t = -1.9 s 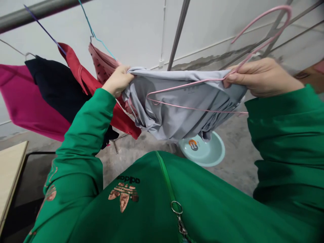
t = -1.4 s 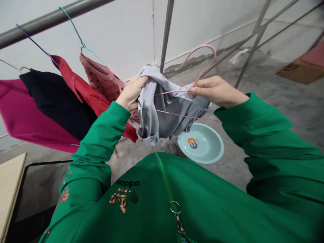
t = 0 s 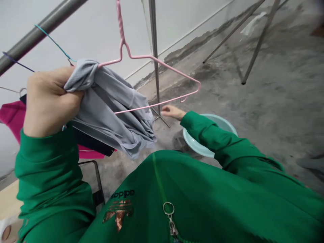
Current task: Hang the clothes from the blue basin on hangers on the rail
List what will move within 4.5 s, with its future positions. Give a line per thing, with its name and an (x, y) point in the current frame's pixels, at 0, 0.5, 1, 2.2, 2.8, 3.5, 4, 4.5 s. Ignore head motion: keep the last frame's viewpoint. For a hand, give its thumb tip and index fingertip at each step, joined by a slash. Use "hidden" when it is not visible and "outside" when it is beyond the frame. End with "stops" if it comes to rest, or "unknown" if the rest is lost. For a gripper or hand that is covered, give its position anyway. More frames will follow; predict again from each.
light grey shirt: (111, 111) (107, 119) (128, 119) (121, 115) (135, 117) (155, 107) (152, 111) (152, 116)
pink wire hanger: (129, 74) (103, 84) (104, 109) (106, 103) (126, 102) (153, 88) (165, 78) (159, 88)
left hand: (80, 85)/(86, 92) (61, 101)/(68, 108) (72, 122)/(82, 117) (85, 124)/(89, 126) (87, 122)/(92, 118) (109, 126)/(106, 114) (95, 118)/(99, 123) (109, 126)/(109, 118)
right hand: (159, 114)/(161, 110) (152, 122)/(149, 122) (171, 77)/(162, 91) (153, 91)/(147, 88) (159, 82)/(155, 82) (187, 76)/(170, 72) (197, 76)/(184, 70) (189, 85)/(177, 81)

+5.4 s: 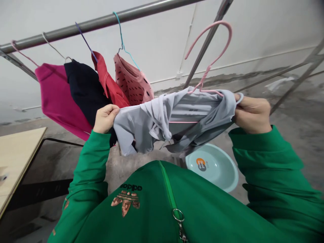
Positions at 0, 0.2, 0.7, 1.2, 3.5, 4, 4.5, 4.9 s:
light grey shirt: (175, 122) (174, 121) (173, 122) (165, 127) (175, 139) (178, 148) (185, 146) (183, 139)
pink wire hanger: (195, 100) (191, 101) (174, 108) (165, 114) (192, 149) (187, 147) (184, 137) (190, 127)
left hand: (118, 110)/(119, 112) (122, 116)/(123, 119) (135, 117)/(139, 115) (133, 125)/(135, 121) (148, 142)/(149, 138) (148, 138)/(145, 130) (148, 131)/(146, 122) (151, 124)/(153, 120)
right hand: (229, 108)/(215, 101) (226, 108)/(212, 102) (202, 108)/(195, 93) (191, 112)/(202, 108) (160, 121)/(161, 116) unknown

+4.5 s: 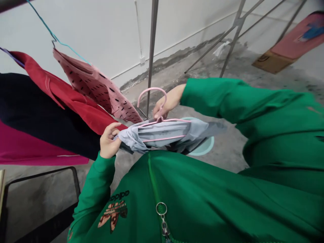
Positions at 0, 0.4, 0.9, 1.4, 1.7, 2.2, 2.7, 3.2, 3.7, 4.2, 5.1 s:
light grey shirt: (165, 135) (160, 129) (156, 129) (148, 137) (146, 135) (135, 126) (131, 123) (131, 121) (136, 119) (133, 121) (132, 122)
pink wire hanger: (161, 127) (163, 116) (157, 113) (149, 112) (142, 107) (136, 99) (128, 96) (122, 100) (123, 98) (121, 99) (112, 101)
left hand: (126, 134)/(120, 124) (125, 125)/(127, 120) (114, 122)/(116, 126) (100, 124)/(101, 128) (103, 130)/(104, 131) (95, 131)/(98, 132) (93, 127)/(95, 126) (87, 129)/(89, 129) (90, 127)/(92, 128) (87, 127)/(89, 131) (76, 132)/(76, 135)
right hand: (156, 118)/(157, 115) (161, 111)/(164, 115) (154, 108)/(158, 113) (146, 107)/(154, 107) (136, 97)/(144, 99) (164, 99)/(176, 98) (153, 103)/(161, 107) (170, 91)/(171, 93) (183, 77)/(171, 83) (172, 120)/(168, 112) (187, 82)/(182, 84)

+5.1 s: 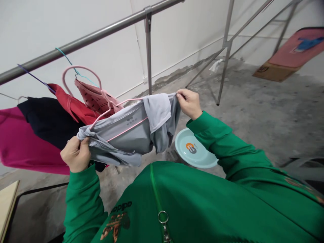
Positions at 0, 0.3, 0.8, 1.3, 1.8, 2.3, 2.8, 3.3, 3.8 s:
light grey shirt: (132, 130) (132, 131) (135, 133) (154, 127) (155, 121) (164, 110) (188, 101) (162, 97) (138, 93)
pink wire hanger: (116, 113) (119, 116) (123, 118) (134, 107) (144, 96) (156, 84) (142, 73) (130, 64) (120, 57)
left hand: (87, 138)/(87, 141) (87, 140)/(87, 137) (90, 136)/(92, 136) (107, 130)/(95, 128) (85, 120)/(91, 125) (134, 134)/(128, 126) (133, 146)/(134, 145) (140, 148)/(141, 149) (135, 156)/(137, 156)
right hand: (178, 96)/(174, 97) (175, 98)/(171, 99) (174, 107)/(172, 110) (180, 101)/(172, 101) (188, 98)/(180, 96) (197, 91)/(192, 88) unknown

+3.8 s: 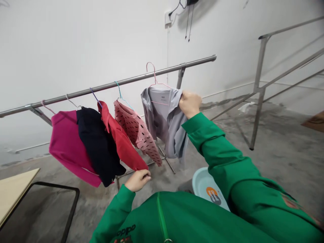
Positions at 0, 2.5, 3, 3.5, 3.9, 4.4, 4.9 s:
light grey shirt: (165, 118) (152, 122) (152, 122) (152, 122) (152, 122) (150, 106) (157, 115)
pink wire hanger: (157, 89) (151, 96) stops
pink sweater with black spots: (138, 132) (138, 132) (138, 132) (138, 132) (138, 132) (149, 121) (142, 117)
teal wire hanger: (121, 99) (121, 99) (121, 99) (121, 99) (121, 99) (130, 91) (131, 94)
red shirt on purple hanger: (122, 140) (122, 140) (122, 140) (122, 140) (124, 136) (150, 134) (125, 132)
navy garment on white hanger: (99, 145) (99, 145) (99, 145) (99, 145) (112, 137) (139, 136) (122, 126)
magenta top on pink hanger: (68, 145) (68, 145) (68, 145) (79, 130) (103, 124) (127, 124) (118, 126)
left hand: (149, 178)/(150, 179) (135, 189)/(136, 193) (43, 134)/(39, 135) (80, 116)/(77, 112) (104, 110)/(104, 102) (128, 103)/(129, 97) (136, 128)/(138, 115)

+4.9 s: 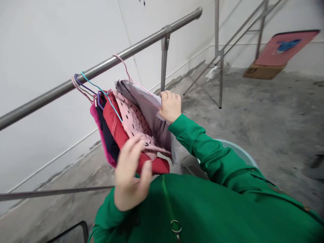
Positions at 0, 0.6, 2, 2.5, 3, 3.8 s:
light grey shirt: (149, 111) (173, 126) outside (279, 134) (241, 149) (241, 149)
pink wire hanger: (136, 84) (138, 94) (141, 101) stops
pink sweater with black spots: (136, 123) (136, 123) (136, 123) (136, 123) (136, 123) (153, 144)
left hand: (142, 153)/(140, 132) (164, 115)/(163, 115) (205, 142)/(202, 141) (206, 150)/(201, 150) (176, 152)/(174, 153) (147, 121)/(140, 126)
right hand: (162, 106)/(161, 96) (189, 111)/(182, 105) outside unknown

